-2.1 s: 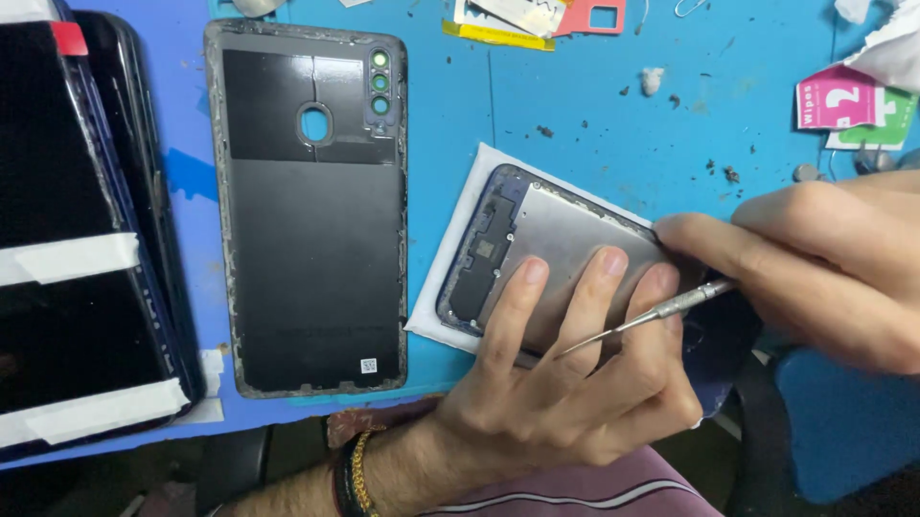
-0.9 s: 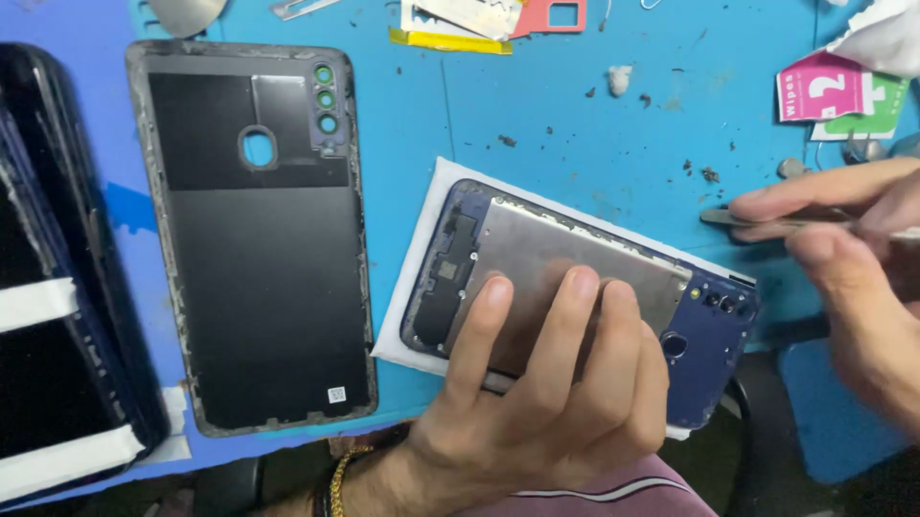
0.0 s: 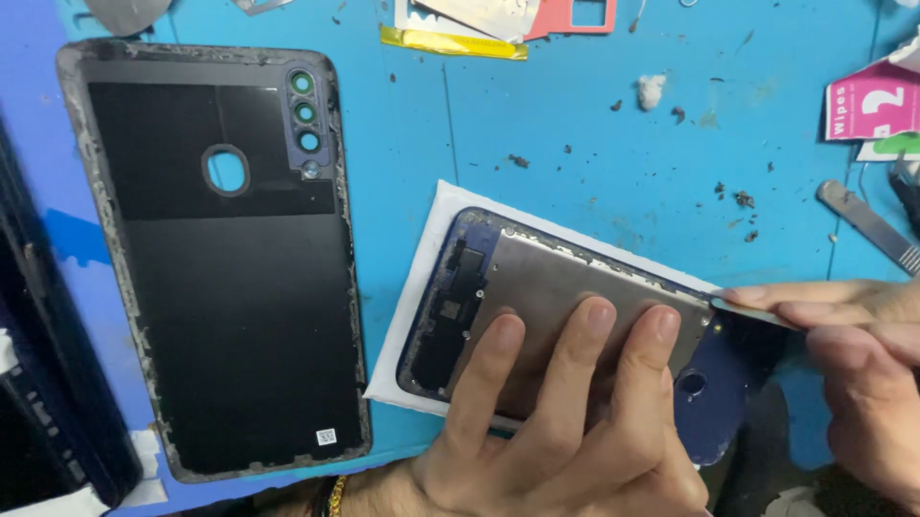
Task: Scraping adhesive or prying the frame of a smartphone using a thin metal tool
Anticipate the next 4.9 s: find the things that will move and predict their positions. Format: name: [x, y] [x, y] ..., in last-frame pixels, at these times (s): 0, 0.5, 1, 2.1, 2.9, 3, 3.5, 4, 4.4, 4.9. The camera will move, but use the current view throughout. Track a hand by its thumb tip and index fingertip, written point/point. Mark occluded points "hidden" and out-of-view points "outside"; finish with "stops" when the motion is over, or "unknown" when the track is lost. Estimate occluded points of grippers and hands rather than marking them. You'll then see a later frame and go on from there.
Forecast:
thin metal pry tool: [819, 332] [815, 318] [804, 314] [815, 332] [801, 292] [840, 284] [810, 291] [800, 285] [819, 300] [819, 297]
left hand: [688, 414]/[653, 402] [684, 408]/[638, 416] [675, 390]/[637, 418] [679, 418]/[644, 424] [681, 379]/[634, 422] [680, 368]/[633, 417] [671, 347]/[628, 413] [672, 349]/[626, 414] [669, 342]/[626, 410] [670, 352]/[626, 418]
right hand: [833, 324]/[779, 310] [830, 315]/[790, 312] [811, 298]/[789, 304] [797, 306]/[768, 311] [774, 282]/[725, 262] [809, 280]/[774, 258] [816, 289]/[859, 278] [802, 289]/[784, 283] [818, 299]/[821, 298] [804, 289]/[813, 286]

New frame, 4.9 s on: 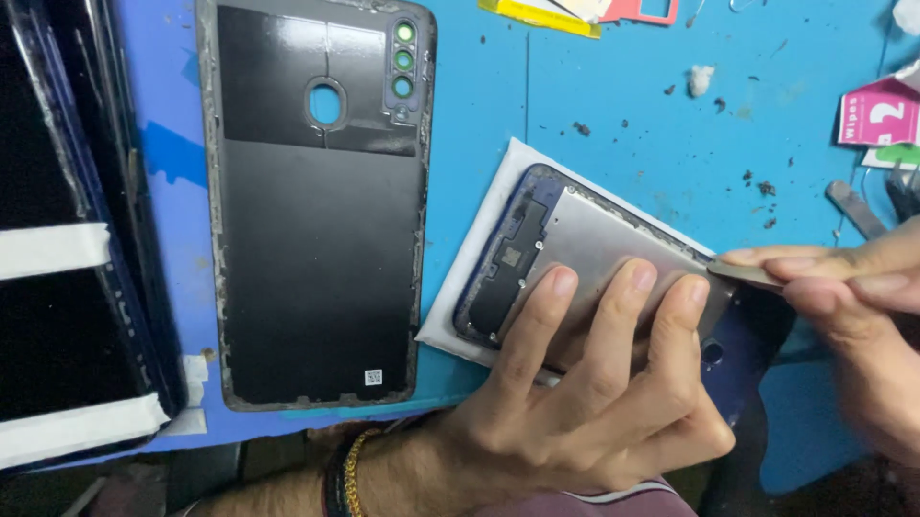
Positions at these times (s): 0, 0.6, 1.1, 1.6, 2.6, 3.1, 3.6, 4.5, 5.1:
thin metal pry tool: [816, 290] [801, 282] [793, 274] [797, 277] [810, 294] [803, 285] [880, 255] [795, 284] [789, 261]
left hand: [704, 308]/[668, 359] [702, 314]/[663, 350] [706, 313]/[668, 352] [699, 303]/[667, 344] [708, 322]/[671, 353] [703, 315]/[665, 356] [721, 348]/[687, 358] [726, 351]/[700, 364] [728, 360]/[695, 366]
right hand: [802, 283]/[812, 280] [791, 286]/[770, 281] [793, 275]/[775, 271] [782, 268]/[794, 272] [780, 285]/[764, 281] [762, 270]/[738, 257] [834, 238]/[808, 258] [788, 274]/[739, 262] [772, 245]/[731, 250]

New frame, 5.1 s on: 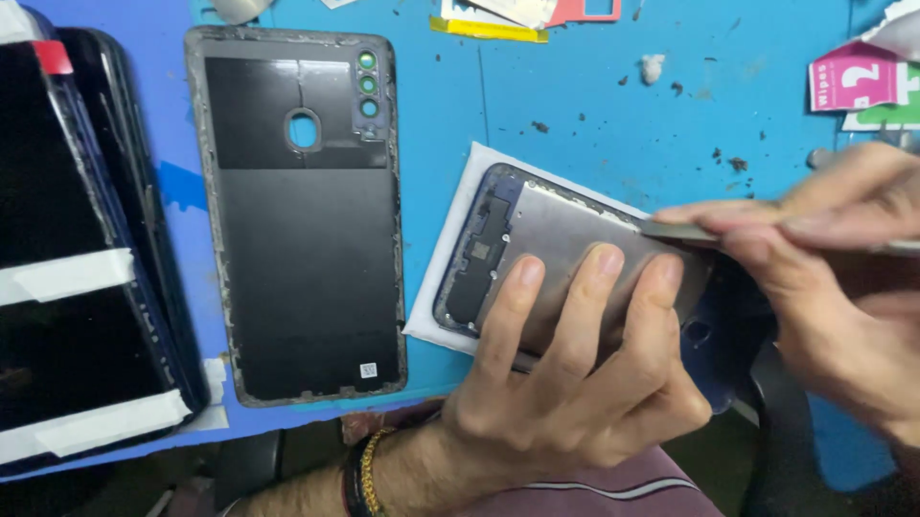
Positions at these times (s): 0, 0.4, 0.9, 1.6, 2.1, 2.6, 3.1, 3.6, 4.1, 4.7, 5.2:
thin metal pry tool: [769, 238] [779, 249] [777, 240] [770, 239] [770, 231] [761, 239] [775, 230] [784, 236] [761, 231] [781, 249] [784, 269]
left hand: [683, 337]/[653, 346] [678, 345]/[649, 342] [677, 314]/[637, 339] [665, 299]/[620, 332] [671, 299]/[623, 331] [662, 313]/[620, 330] [672, 302]/[626, 331] [666, 306]/[621, 338] [663, 293]/[625, 338] [672, 309]/[633, 339] [669, 303]/[633, 332]
right hand: [749, 224]/[713, 232] [766, 234]/[722, 238] [779, 237]/[777, 226] [789, 241]/[776, 231] [779, 231]/[785, 215] [812, 296]/[773, 235] [783, 244]/[776, 224] [787, 237]/[782, 231] [752, 218]/[719, 223] [755, 227]/[712, 236] [772, 247]/[757, 264]

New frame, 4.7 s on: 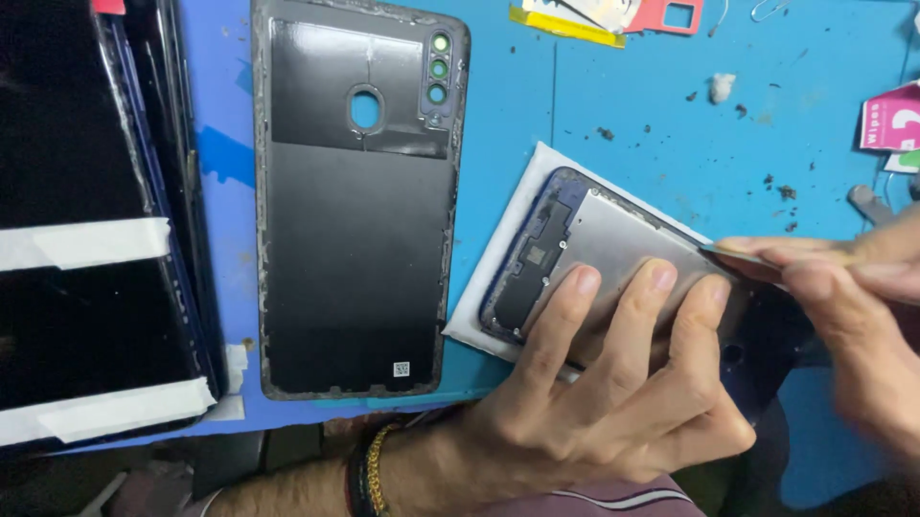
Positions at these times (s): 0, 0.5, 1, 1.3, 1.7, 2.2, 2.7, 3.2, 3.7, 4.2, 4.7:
thin metal pry tool: [808, 276] [814, 296] [796, 284] [796, 278] [767, 263] [760, 253] [778, 242] [770, 247] [769, 240] stops
left hand: [726, 328]/[688, 356] [721, 322]/[686, 348] [719, 337]/[680, 351] [724, 346]/[681, 352] [716, 369]/[677, 354] [709, 331]/[674, 349] [718, 353]/[673, 347] [721, 375]/[675, 351] [719, 374]/[667, 349] [719, 357]/[672, 342] [709, 374]/[668, 346]
right hand: [786, 253]/[738, 257] [805, 274]/[787, 289] [775, 270]/[742, 271] [774, 266]/[737, 256] [751, 233]/[729, 255] [761, 256]/[742, 248] [766, 243]/[743, 240] [773, 241]/[789, 242] [772, 248]/[777, 239] [761, 243]/[733, 234] [769, 233]/[757, 240]

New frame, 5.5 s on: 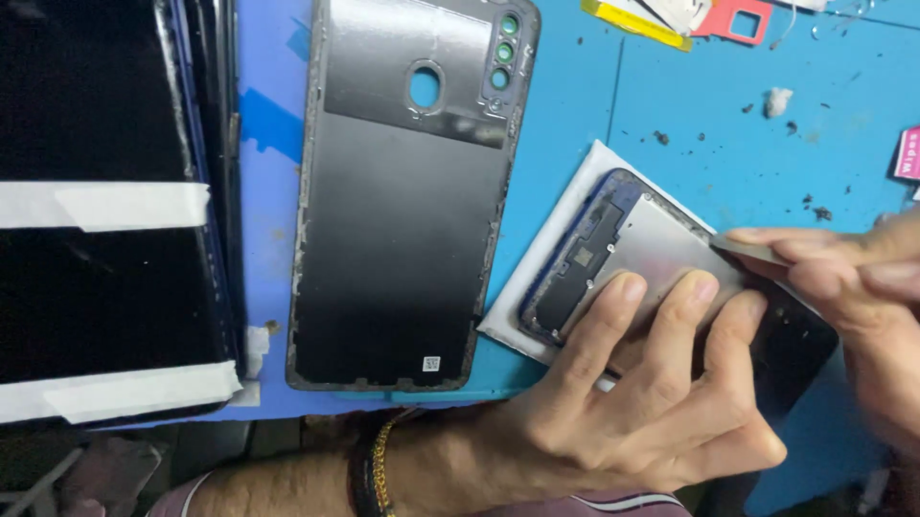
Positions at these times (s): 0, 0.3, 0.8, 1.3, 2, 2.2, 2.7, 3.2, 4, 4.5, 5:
thin metal pry tool: [819, 267] [819, 263] [818, 261] [819, 265] [816, 268] [809, 277] [829, 282] [822, 280] [824, 281] [814, 249] [800, 204]
left hand: [776, 385]/[723, 367] [781, 403]/[722, 370] [786, 389]/[739, 364] [783, 397]/[732, 364] [781, 378]/[731, 367] [788, 389]/[733, 365] [788, 375]/[739, 368] [782, 380]/[737, 363] [785, 379]/[749, 359] [794, 376]/[761, 377] [873, 458]/[824, 446]
right hand: [805, 266]/[816, 259] [792, 267]/[764, 264] [786, 252]/[744, 242] [787, 256]/[747, 251] [792, 260]/[763, 258] [792, 264]/[766, 268] [793, 258]/[758, 259] [782, 265]/[735, 256] [775, 244]/[740, 254] unknown

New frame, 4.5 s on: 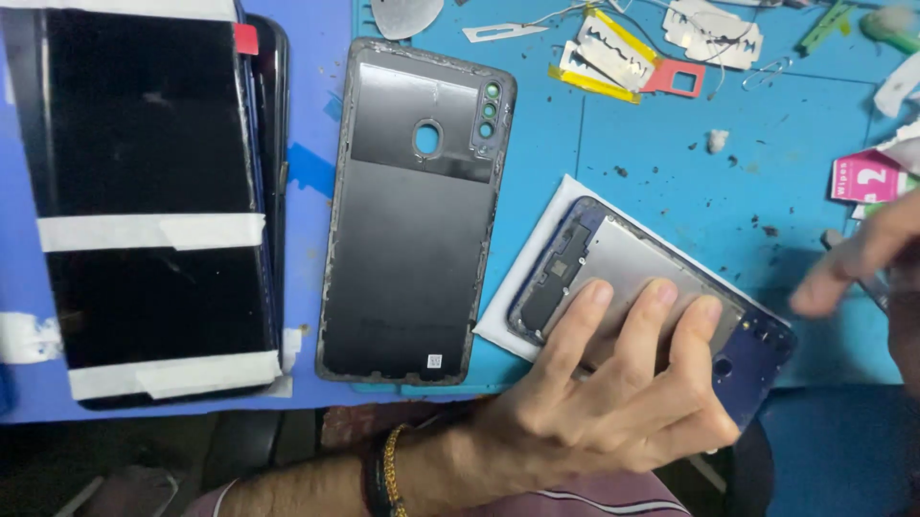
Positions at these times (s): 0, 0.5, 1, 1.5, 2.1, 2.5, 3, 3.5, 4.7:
thin metal pry tool: [744, 259] [718, 223] [676, 236] [669, 184] [791, 272] [690, 300] [711, 276] [628, 294] [620, 308]
left hand: [723, 361]/[696, 362] [783, 423]/[747, 416] [766, 420]/[738, 408] [692, 374]/[673, 377] [701, 377]/[674, 376] [690, 390]/[662, 380] [698, 391]/[667, 377] [689, 405]/[667, 385] [691, 400]/[679, 383]

